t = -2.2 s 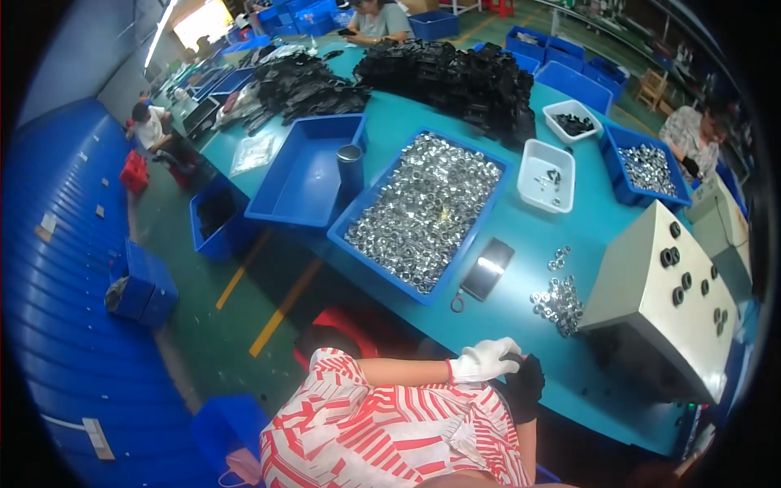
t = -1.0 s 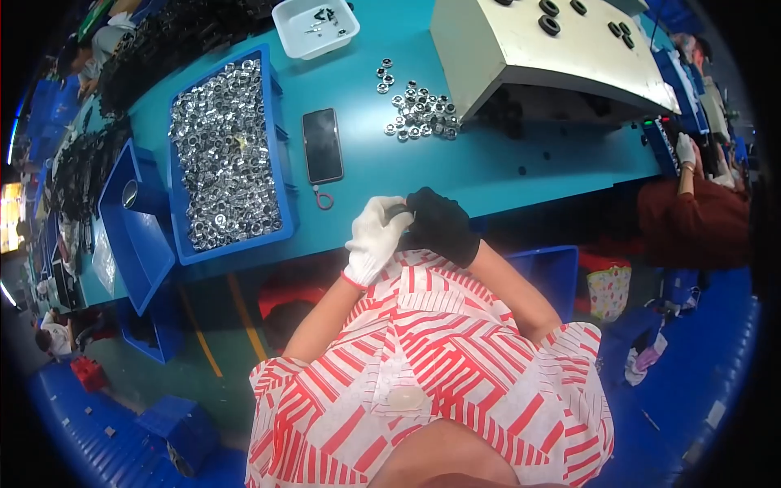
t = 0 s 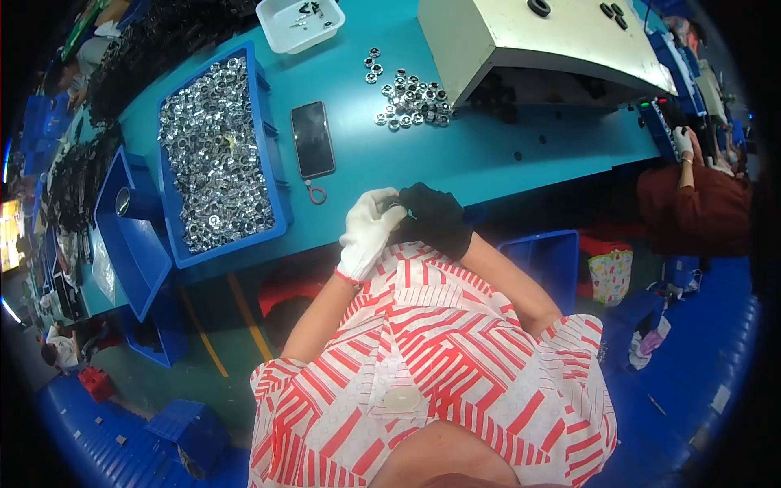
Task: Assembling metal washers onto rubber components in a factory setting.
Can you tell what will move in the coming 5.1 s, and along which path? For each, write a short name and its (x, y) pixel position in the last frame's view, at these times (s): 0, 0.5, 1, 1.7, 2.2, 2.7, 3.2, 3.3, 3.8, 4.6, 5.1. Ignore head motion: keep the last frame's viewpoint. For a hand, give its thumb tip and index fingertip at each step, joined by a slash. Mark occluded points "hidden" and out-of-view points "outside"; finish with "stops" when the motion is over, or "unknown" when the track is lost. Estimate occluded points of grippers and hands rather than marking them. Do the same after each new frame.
black rubber ring with metal insert: (392, 204) (398, 205) (397, 209) (397, 212) (401, 211) (403, 208) (408, 207) (410, 204) (409, 204) (410, 208) hidden
left hand: (403, 209)/(394, 194) (408, 211)/(401, 188) (407, 217)/(401, 192) (409, 220)/(402, 193) (412, 220)/(403, 194) (405, 211)/(398, 189) (404, 211)/(402, 193) (395, 203)/(398, 188) (393, 208)/(393, 192) (402, 210)/(402, 194) (387, 214)/(386, 208)
right hand: (402, 219)/(401, 201) (404, 226)/(402, 199) (403, 230)/(404, 205) (402, 234)/(404, 208) (403, 232)/(406, 209) (407, 221)/(409, 195) (407, 225)/(409, 195) (408, 222)/(411, 192) (406, 222)/(415, 195) (421, 191)/(407, 218) (442, 227)/(441, 239)

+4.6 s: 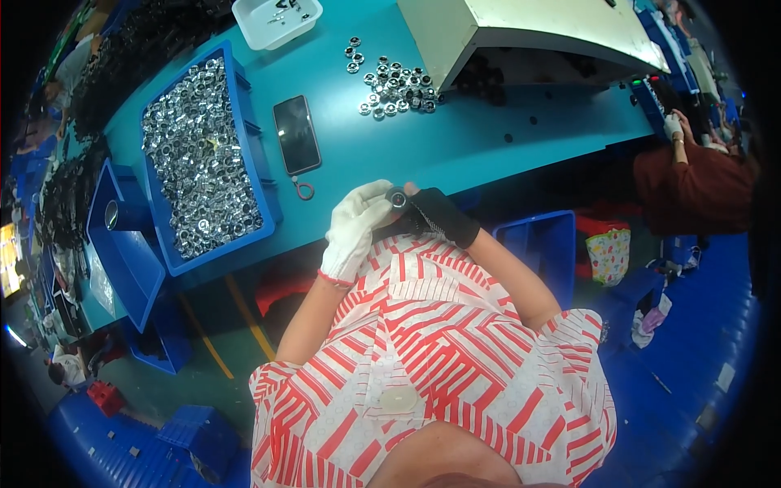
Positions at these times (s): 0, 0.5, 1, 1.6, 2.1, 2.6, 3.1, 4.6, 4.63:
black rubber ring: hidden hidden hidden (469, 121) (420, 188) (394, 199) (390, 193) (347, 207) (346, 207)
left hand: (388, 201)/(388, 185) (375, 206)/(375, 200) (381, 212)/(378, 206) (384, 212)/(381, 205) (416, 192)/(418, 179) (391, 211)/(392, 186) (374, 206)/(367, 188) (339, 211)/(343, 198) (338, 211)/(342, 197)
right hand: (408, 181)/(396, 208) (435, 215)/(434, 227) (483, 155)/(486, 150) (470, 127)/(476, 118) (427, 207)/(431, 186) (403, 219)/(400, 183) (400, 199)/(392, 183) (388, 122)/(386, 115) (387, 120)/(385, 114)

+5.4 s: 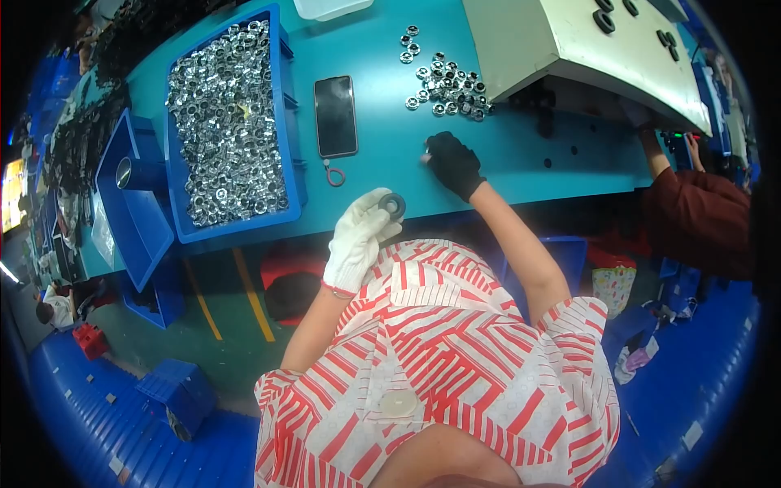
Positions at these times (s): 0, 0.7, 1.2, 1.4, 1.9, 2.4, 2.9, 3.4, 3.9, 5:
black rubber ring: (392, 206) (415, 195) (418, 196) (417, 201) (418, 204) (424, 192) (427, 185) (425, 201) (424, 205) (418, 206)
shiny metal washer: (426, 149) (424, 198) hidden hidden hidden (424, 190) hidden hidden hidden hidden
left hand: (388, 210)/(388, 192) (416, 207)/(412, 184) (428, 208)/(420, 180) (431, 208)/(421, 184) (431, 208)/(420, 191) (430, 203)/(429, 200) (433, 187)/(434, 180) (434, 206)/(433, 193) (436, 213)/(431, 192) (430, 216)/(423, 186)
right hand: (431, 153)/(434, 145) (429, 213)/(429, 196) (424, 215)/(428, 189) (425, 214)/(428, 191) (425, 220)/(426, 200) (431, 206)/(431, 184) (436, 205)/(434, 175) (432, 219)/(433, 195) (429, 225)/(434, 198) (425, 226)/(428, 202)

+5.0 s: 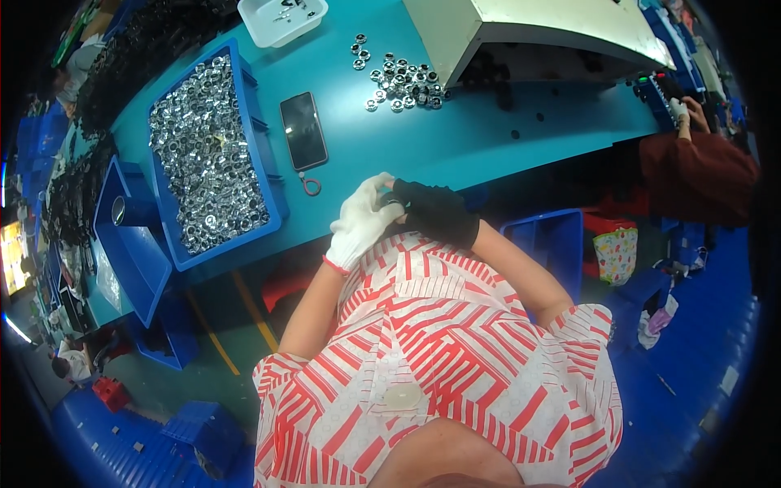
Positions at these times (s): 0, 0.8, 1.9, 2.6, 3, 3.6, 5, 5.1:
black rubber ring: (389, 200) (394, 201) (399, 198) (412, 202) hidden hidden hidden hidden
black rubber ring: hidden hidden hidden hidden hidden (504, 107) (395, 199) (394, 199)
left hand: (401, 207)/(392, 182) (404, 209)/(398, 183) (387, 192)/(388, 180) (401, 203)/(403, 192) (382, 213)/(380, 205) (384, 209)/(382, 200) (380, 198)/(388, 186) (379, 198)/(387, 186)
right hand: (400, 219)/(398, 194) (401, 218)/(399, 194) (410, 199)/(404, 194) (421, 194)/(413, 211) (434, 218)/(435, 227) (497, 121)/(508, 107) (404, 217)/(397, 183) (403, 218)/(396, 184)

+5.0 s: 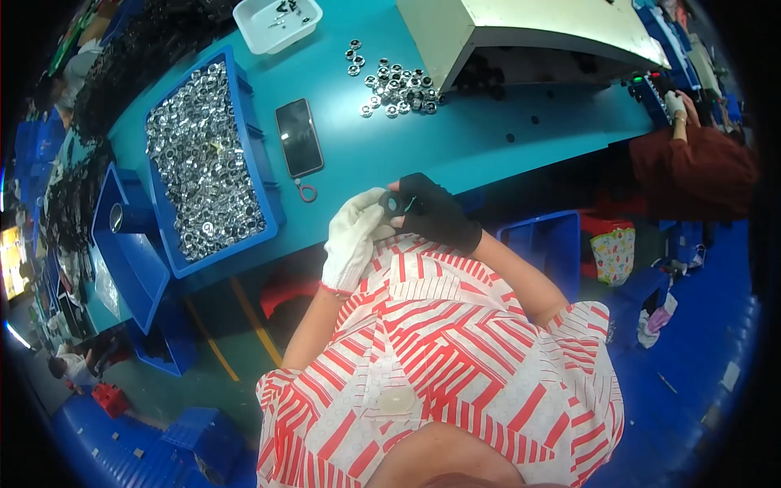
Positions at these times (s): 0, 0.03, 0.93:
black rubber ring: (392, 204) (391, 203) (363, 216)
left hand: (377, 203)/(385, 191) (376, 203)/(384, 191) (356, 214)/(363, 205)
right hand: (401, 222)/(394, 188) (400, 223)/(393, 189) (407, 131)/(406, 119)

